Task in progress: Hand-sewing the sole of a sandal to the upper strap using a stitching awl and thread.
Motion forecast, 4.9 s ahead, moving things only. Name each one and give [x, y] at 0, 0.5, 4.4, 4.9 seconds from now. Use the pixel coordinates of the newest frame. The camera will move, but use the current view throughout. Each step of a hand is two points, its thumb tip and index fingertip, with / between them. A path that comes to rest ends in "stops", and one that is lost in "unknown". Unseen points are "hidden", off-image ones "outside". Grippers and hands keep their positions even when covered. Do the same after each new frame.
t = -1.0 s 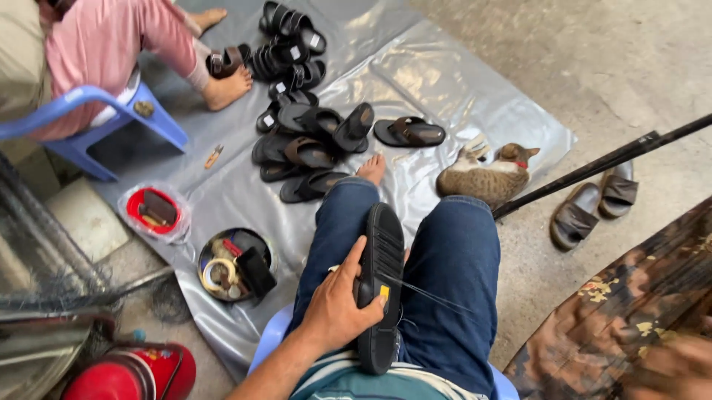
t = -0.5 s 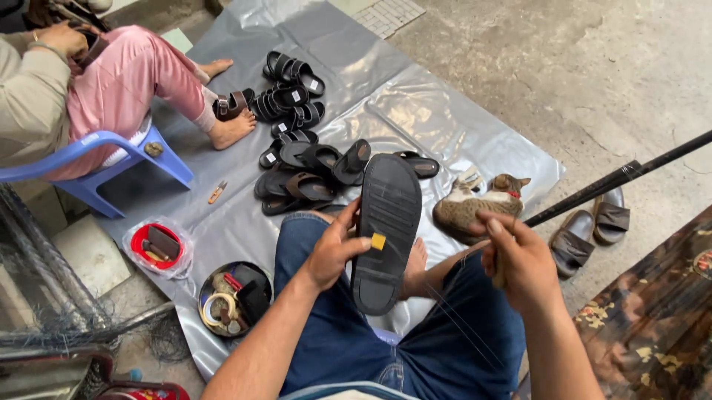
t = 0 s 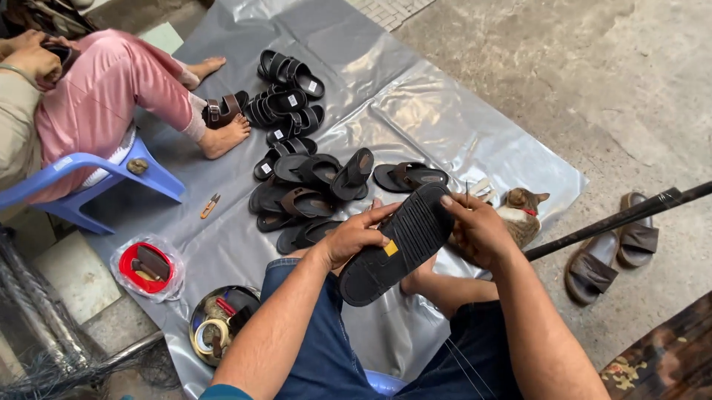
black sandal with brown strap and yellow sole sticker: [396, 244] [398, 206] hidden hidden
wooden-handled stitching awl: [463, 228] [445, 236] hidden hidden
left hand: [391, 246]/[406, 202] [379, 190]/[394, 203] [259, 316]/[229, 327] [259, 315]/[229, 326]
right hand: [444, 196]/[446, 200] [426, 241]/[423, 217] unknown

